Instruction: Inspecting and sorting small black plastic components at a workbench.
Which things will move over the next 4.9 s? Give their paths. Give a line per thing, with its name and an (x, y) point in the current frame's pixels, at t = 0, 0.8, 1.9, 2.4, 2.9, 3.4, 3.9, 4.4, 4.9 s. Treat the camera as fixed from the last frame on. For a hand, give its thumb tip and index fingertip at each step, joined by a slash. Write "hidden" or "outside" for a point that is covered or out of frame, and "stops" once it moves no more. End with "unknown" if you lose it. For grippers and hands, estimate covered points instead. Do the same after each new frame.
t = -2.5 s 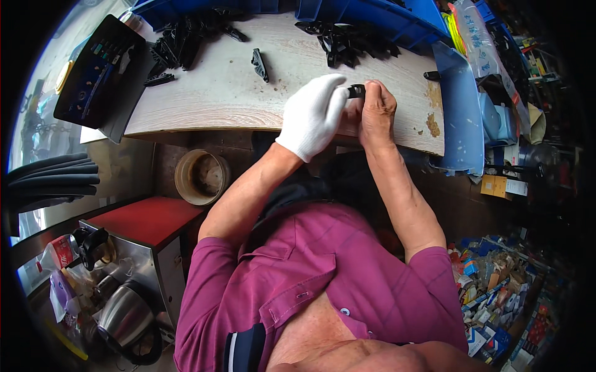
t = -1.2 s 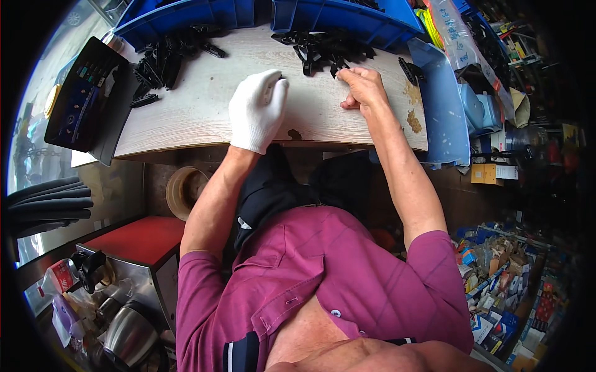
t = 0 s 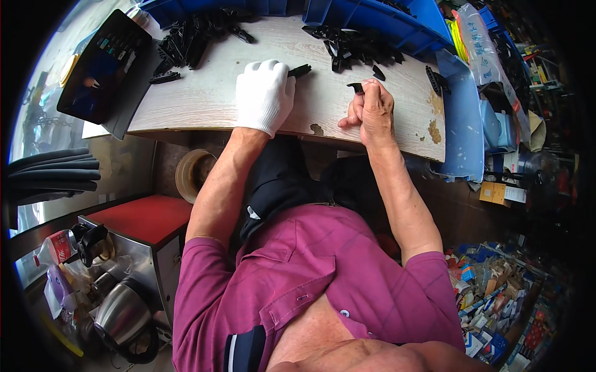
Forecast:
long black plastic component: (297, 72) (361, 96) (359, 91) (442, 94) stops
long black plastic component: (165, 78) (165, 78) (170, 77) (233, 68) (303, 66) (290, 71) (303, 66) (351, 101) (364, 103)
small black plastic clip: (356, 87) (366, 97) hidden hidden hidden hidden hidden hidden hidden
small black plastic clip: (378, 72) (378, 72) (378, 72) (378, 72) (375, 68) (352, 91) (352, 98) (368, 94) (369, 101)
left hand: (291, 78)/(286, 72) (352, 90)/(352, 80) (166, 79)/(164, 71) (223, 78)/(228, 69) (292, 77)/(299, 71) (343, 96)/(352, 78) (321, 91)/(319, 75) (338, 99)/(338, 92) (357, 96)/(357, 86)
right hand: (364, 79)/(357, 92) (371, 91)/(366, 100) (381, 82)/(378, 102) (448, 86)/(442, 91) (371, 75)/(379, 71) (350, 92)/(348, 93) (357, 87)/(355, 105) (378, 88)/(368, 101) (375, 92)/(371, 110)

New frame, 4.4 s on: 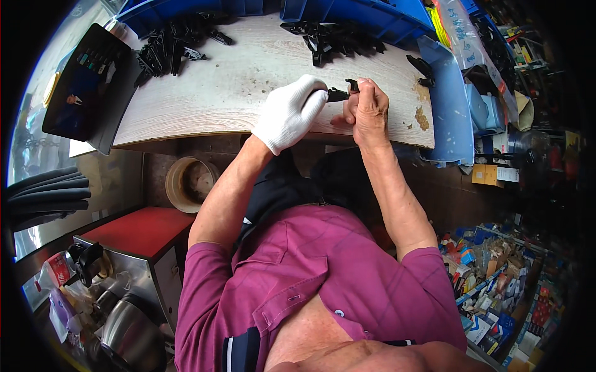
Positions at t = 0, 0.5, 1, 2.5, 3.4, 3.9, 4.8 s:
long black plastic component: (335, 95) (349, 95) (354, 94) (425, 59) hidden hidden hidden
small black plastic clip: hidden hidden hidden (318, 57) (334, 73) stops
left hand: (322, 94)/(321, 87) (340, 90)/(340, 79) (346, 85)/(344, 73) (309, 58)/(314, 50) (342, 78)/(334, 68) (260, 65)/(260, 67) (303, 57)/(305, 46)
right hand: (361, 79)/(352, 93) (358, 84)/(356, 102) (362, 85)/(356, 98) (424, 58)/(424, 72) (344, 68)/(334, 78) (326, 69)/(321, 77) (331, 64)/(328, 73)

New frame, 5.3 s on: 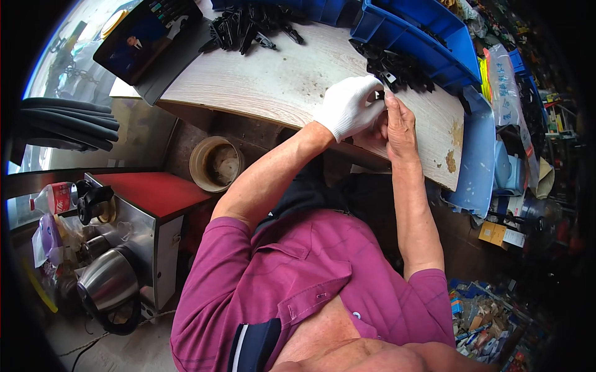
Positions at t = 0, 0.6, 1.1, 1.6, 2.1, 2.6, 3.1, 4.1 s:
long black plastic component: hidden hidden (271, 61) (280, 74) (369, 110) (380, 110) (378, 114) (458, 121)
long black plastic component: hidden hidden hidden (284, 54) (284, 54) (284, 54) (284, 54) (313, 67)
small black plastic clip: (378, 95) (392, 104) (388, 104) (391, 107) (391, 108) (391, 112) (387, 112) hidden
left hand: (384, 102)/(381, 89) (255, 45)/(251, 40) (254, 70)/(261, 59) (269, 70)/(264, 70) (354, 108)/(356, 104) (367, 104)/(368, 101) (370, 107)/(372, 106) (303, 67)/(311, 62)
right hand: (387, 94)/(376, 104) (401, 98)/(387, 114) (396, 98)/(386, 111) (399, 100)/(387, 113) (401, 102)/(386, 113) (400, 105)/(389, 116) (395, 106)/(387, 119) (468, 120)/(462, 122)

